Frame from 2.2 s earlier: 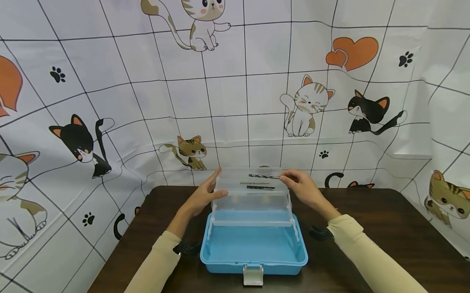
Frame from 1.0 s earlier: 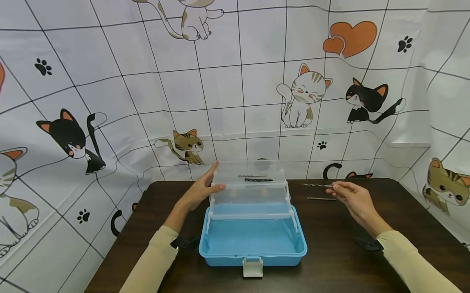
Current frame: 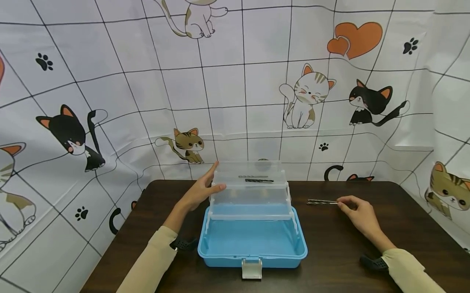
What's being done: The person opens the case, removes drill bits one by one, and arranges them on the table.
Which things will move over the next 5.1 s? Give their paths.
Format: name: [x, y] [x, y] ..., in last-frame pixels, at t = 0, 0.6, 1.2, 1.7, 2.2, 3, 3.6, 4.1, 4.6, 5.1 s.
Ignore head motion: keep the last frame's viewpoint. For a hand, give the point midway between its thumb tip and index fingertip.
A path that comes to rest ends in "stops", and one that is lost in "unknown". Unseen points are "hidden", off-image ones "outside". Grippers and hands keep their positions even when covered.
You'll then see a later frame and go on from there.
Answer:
right hand: [334, 201] [333, 203] [330, 200] [312, 188] [280, 173] [262, 180] [260, 183] [261, 185] [265, 182] [270, 182]

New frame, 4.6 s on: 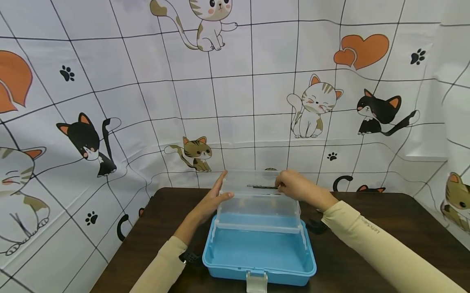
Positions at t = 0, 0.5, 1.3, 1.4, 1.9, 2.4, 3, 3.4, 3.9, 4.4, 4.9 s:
thick black drill bit: [267, 187] [269, 188] [283, 181] [288, 181] [322, 186] [333, 204] [336, 212] [335, 213] stops
right hand: [272, 190] [278, 190] [292, 182] [299, 183] [332, 190] [342, 205] [343, 210] [343, 213] [341, 214] [341, 213] [342, 209]

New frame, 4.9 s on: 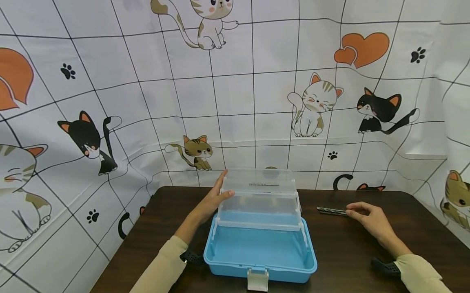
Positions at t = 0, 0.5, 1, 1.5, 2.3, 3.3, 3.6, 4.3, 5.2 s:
right hand: [342, 207] [339, 204] [325, 194] [299, 181] [276, 188] [273, 191] [271, 192] [268, 192] [274, 184]

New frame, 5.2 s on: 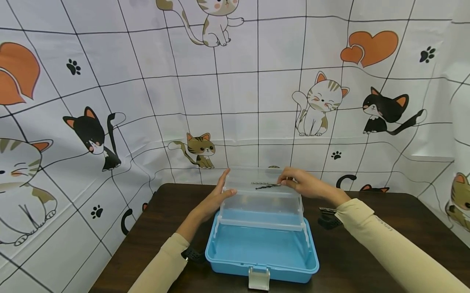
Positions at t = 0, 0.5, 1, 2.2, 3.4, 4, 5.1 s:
thin black drill bit: [272, 186] [285, 182] [306, 181] [333, 202] [334, 209] stops
right hand: [277, 184] [291, 180] [312, 180] [339, 203] [337, 207] [327, 194] [273, 182]

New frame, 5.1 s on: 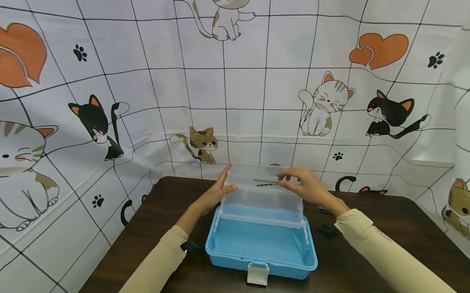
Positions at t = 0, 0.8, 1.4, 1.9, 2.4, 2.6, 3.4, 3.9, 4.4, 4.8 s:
thin black twist drill bit: [268, 185] [269, 186] [272, 188] [270, 188] [274, 183] [282, 182] [327, 195] [331, 206] stops
right hand: [276, 180] [273, 185] [274, 188] [275, 188] [280, 184] [289, 183] [330, 195] [336, 206] stops

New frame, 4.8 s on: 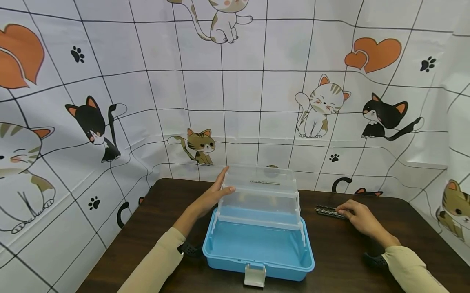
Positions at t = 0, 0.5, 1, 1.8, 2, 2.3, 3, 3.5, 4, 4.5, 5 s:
thin silver drill bit: [265, 182] [265, 182] [265, 182] [265, 182] [265, 182] [264, 185] [264, 187] [265, 188] [274, 181] [309, 182] [335, 206]
right hand: [333, 210] [329, 205] [313, 193] [270, 188] [269, 189] [269, 185] [270, 188] [272, 187] [283, 178] [317, 182] [344, 205]

